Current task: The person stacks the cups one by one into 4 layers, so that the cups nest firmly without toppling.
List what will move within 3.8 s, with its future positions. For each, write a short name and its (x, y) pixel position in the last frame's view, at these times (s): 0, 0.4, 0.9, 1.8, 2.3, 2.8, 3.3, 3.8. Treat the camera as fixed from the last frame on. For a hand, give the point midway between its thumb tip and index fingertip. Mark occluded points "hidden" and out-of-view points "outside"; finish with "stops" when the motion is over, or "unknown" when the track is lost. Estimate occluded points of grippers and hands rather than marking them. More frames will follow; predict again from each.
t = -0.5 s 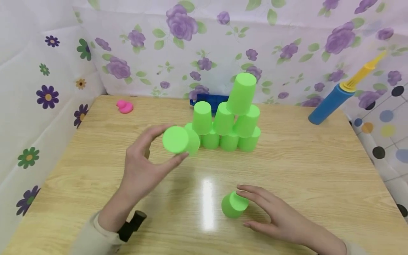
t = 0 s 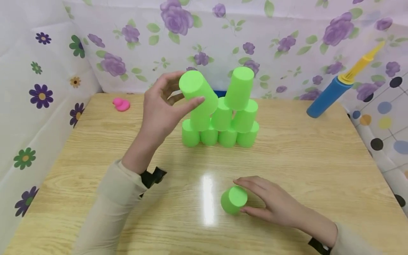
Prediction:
green plastic cup: (199, 94) (208, 84) (210, 89) stops
green plastic cup: (234, 200) (234, 202) (234, 202) (233, 203) (236, 162) (242, 89) (237, 44) (231, 48)
left hand: (193, 88) (204, 77) (210, 80) (212, 80) unknown
right hand: (235, 194) (232, 198) (232, 199) (232, 198) (237, 162) (244, 81) (237, 29) (228, 32)

